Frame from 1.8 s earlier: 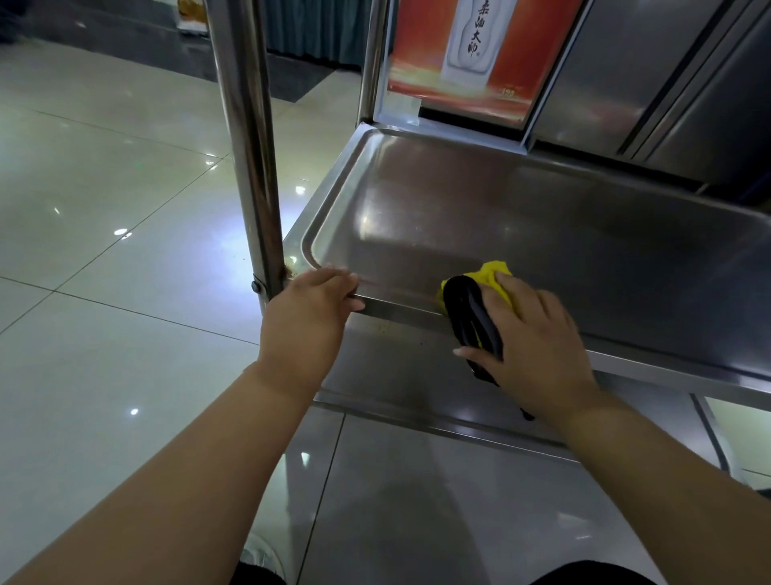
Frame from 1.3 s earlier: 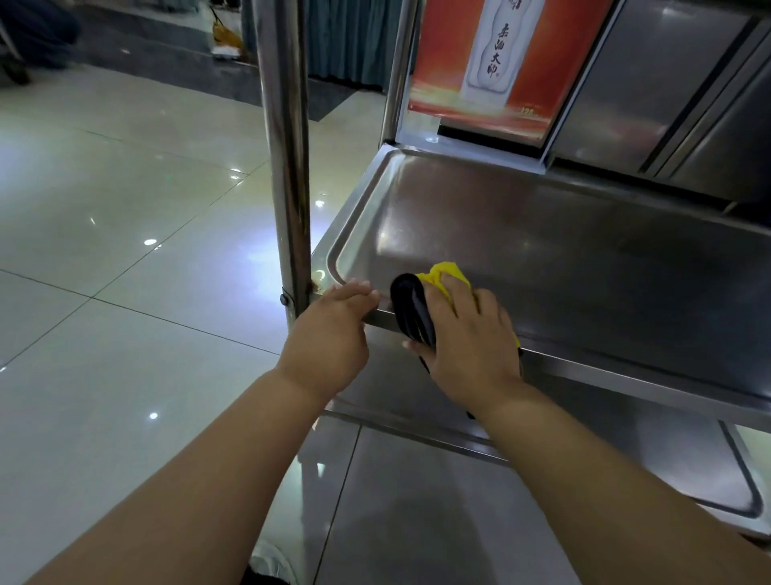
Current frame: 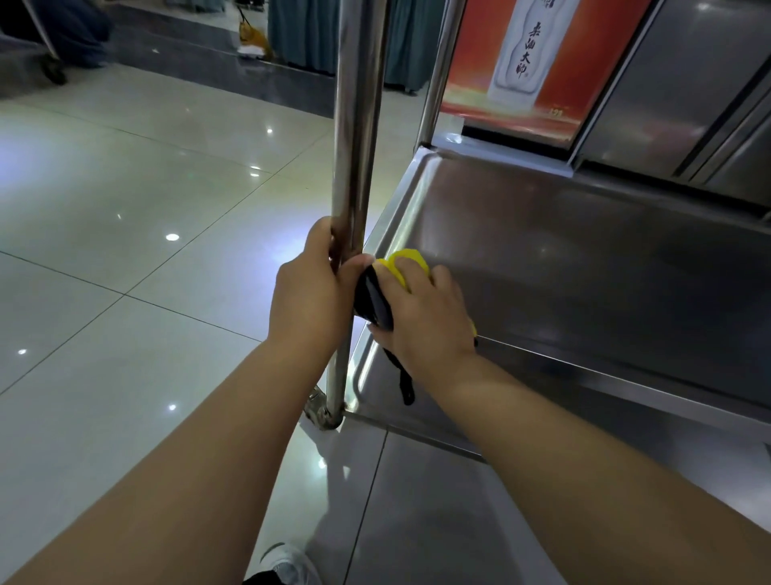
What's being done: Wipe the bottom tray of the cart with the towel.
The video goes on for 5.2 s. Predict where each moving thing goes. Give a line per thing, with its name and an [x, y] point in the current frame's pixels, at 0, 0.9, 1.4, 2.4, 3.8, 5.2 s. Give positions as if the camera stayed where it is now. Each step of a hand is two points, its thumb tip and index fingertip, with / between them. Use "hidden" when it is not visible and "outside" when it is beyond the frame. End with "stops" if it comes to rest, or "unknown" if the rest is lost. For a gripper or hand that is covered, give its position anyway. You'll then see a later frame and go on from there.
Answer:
yellow and black towel: [395, 299] [399, 300] [478, 330] [454, 434] outside outside
left hand: [363, 250]/[352, 234] [364, 255]/[355, 245] [364, 258]/[351, 234] [291, 412]/[271, 394] unknown
right hand: [377, 321]/[383, 272] [377, 313]/[385, 279] [473, 372]/[483, 313] [425, 442]/[443, 360] outside outside

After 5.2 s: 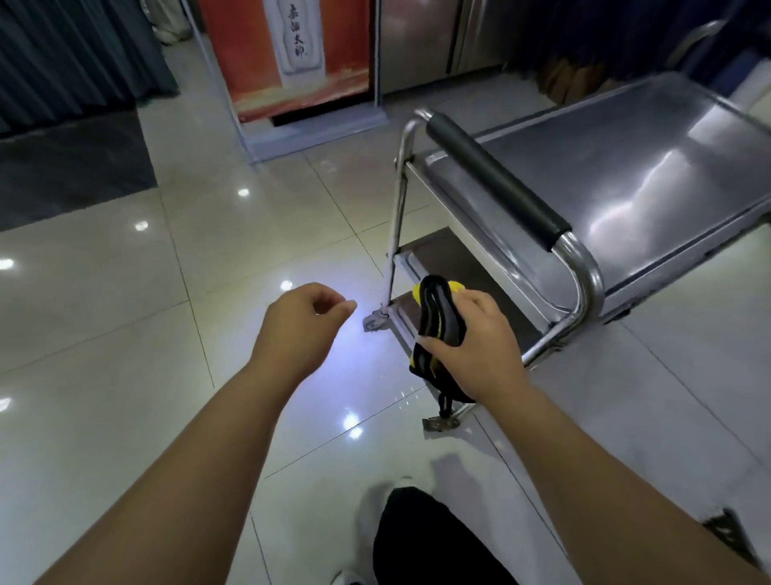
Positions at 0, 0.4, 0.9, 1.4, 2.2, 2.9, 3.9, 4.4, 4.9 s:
yellow and black towel: [442, 335] [441, 290] [421, 272] [388, 267] [413, 293] [434, 304] [408, 267] [415, 277] [405, 261]
left hand: [348, 299]/[346, 308] [375, 240]/[369, 247] [380, 216]/[373, 221] [365, 221]/[359, 222] [385, 249]/[385, 235] [394, 237]/[396, 225] [392, 240]/[395, 229] [392, 240]/[397, 226] [392, 236]/[397, 216]
right hand: [420, 339]/[439, 308] [423, 288]/[446, 263] [408, 267]/[431, 249] [375, 262]/[398, 257] [401, 290]/[426, 281] [416, 307]/[440, 295] [394, 276]/[406, 253] [406, 294]/[416, 272] [392, 272]/[403, 251]

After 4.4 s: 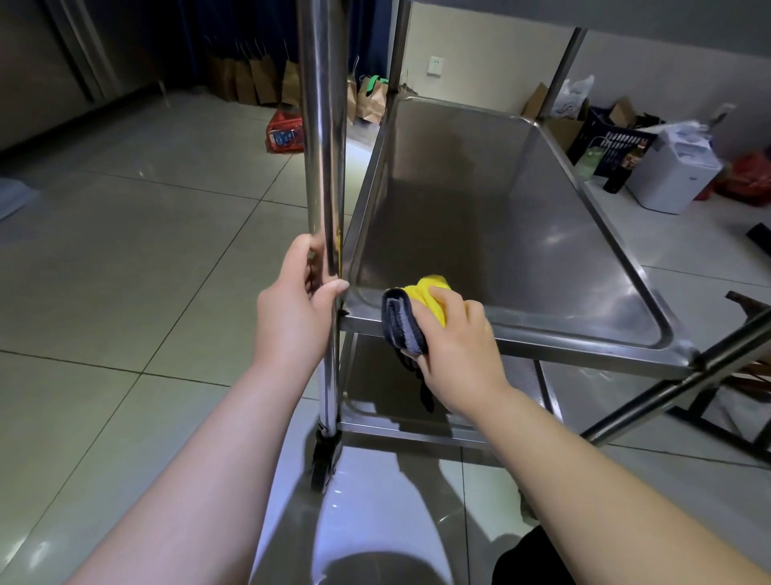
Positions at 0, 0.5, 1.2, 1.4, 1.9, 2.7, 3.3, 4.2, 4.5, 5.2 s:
yellow and black towel: [417, 317] [371, 307] [474, 328] [505, 337] [499, 331] [585, 350] [631, 355] [628, 357] [611, 355] [558, 360]
left hand: [338, 278]/[326, 239] [331, 270]/[303, 223] [334, 275]/[326, 239] [338, 277]/[326, 238] [396, 323]/[388, 320] [479, 336]/[462, 334] [467, 331]/[453, 334] [476, 337]/[461, 338] [472, 341]/[464, 339] [450, 332]/[449, 302]
right hand: [424, 362]/[415, 306] [359, 349]/[351, 292] [475, 371]/[480, 314] [503, 373]/[509, 318] [490, 372]/[502, 318] [570, 386]/[578, 325] [636, 402]/[639, 330] [641, 407]/[636, 329] [602, 393]/[597, 334] [560, 364]/[543, 306]

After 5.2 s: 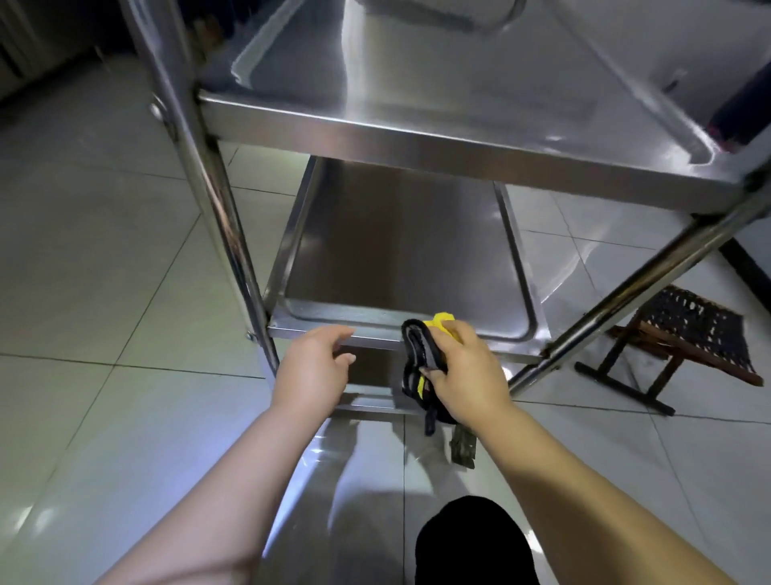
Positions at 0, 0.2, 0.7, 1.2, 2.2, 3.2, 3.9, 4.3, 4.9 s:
yellow and black towel: [429, 365] [410, 370] [119, 280] outside outside outside outside outside [286, 24]
left hand: [346, 351]/[348, 326] [299, 349]/[305, 325] outside outside outside outside outside outside [299, 11]/[302, 12]
right hand: [430, 368]/[423, 323] [402, 364]/[404, 319] [100, 270]/[118, 207] outside outside outside outside outside [298, 20]/[307, 22]

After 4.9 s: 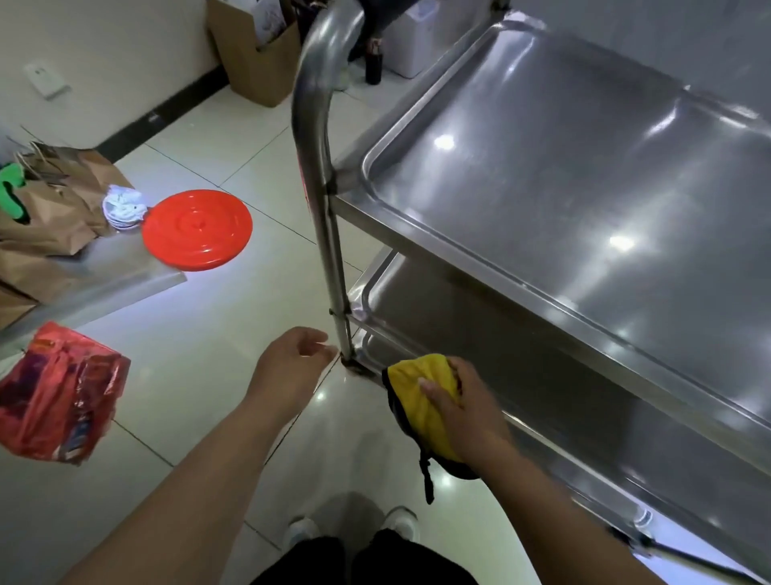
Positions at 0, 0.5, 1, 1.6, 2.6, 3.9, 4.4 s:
yellow and black towel: [430, 408] [403, 344] [411, 331] [373, 314] [384, 301] [382, 314] [440, 300]
left hand: [333, 345]/[328, 338] [348, 282]/[326, 256] [340, 274]/[329, 256] [340, 284]/[340, 273] [341, 284]/[336, 268] [340, 279]/[333, 269] [338, 286]/[317, 288]
right hand: [421, 380]/[433, 366] [403, 322]/[409, 306] [402, 302]/[427, 277] [358, 319]/[354, 291] [380, 300]/[370, 278] [373, 318]/[367, 295] [418, 293]/[430, 266]

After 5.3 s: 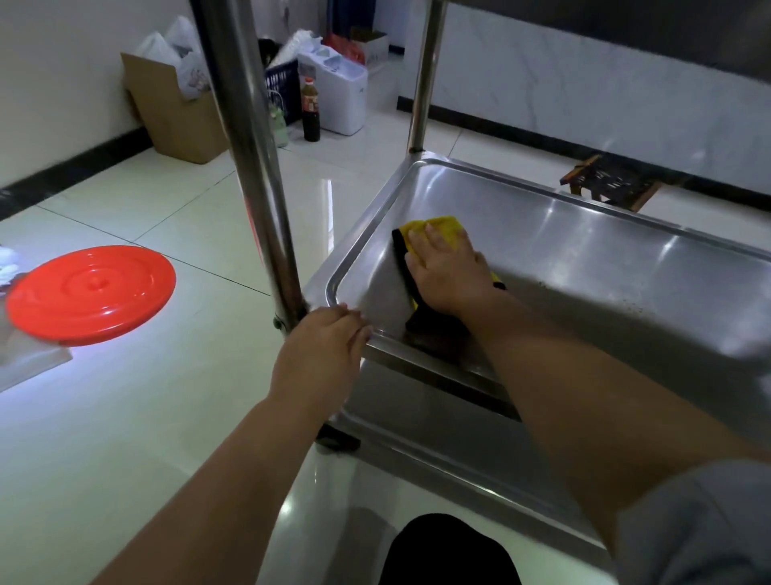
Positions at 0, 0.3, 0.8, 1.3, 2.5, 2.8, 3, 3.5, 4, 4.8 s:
yellow and black towel: [436, 273] [413, 280] [450, 307] [494, 284] [507, 286] [476, 311] [484, 321] [536, 293] [541, 303] [538, 340]
left hand: [368, 327]/[366, 333] [368, 328]/[363, 334] [386, 328]/[373, 336] [388, 318]/[380, 322] [389, 321]/[379, 322] [388, 316]/[378, 321] [388, 319]/[375, 328] [446, 333]/[440, 335] [453, 332]/[436, 325] [445, 338]/[441, 329]
right hand: [408, 254]/[409, 230] [401, 277]/[388, 251] [439, 315]/[423, 283] [467, 276]/[466, 248] [489, 279]/[499, 243] [464, 322]/[454, 286] [489, 333]/[472, 295] [513, 288]/[522, 255] [541, 316]/[531, 274] [542, 354]/[535, 308]

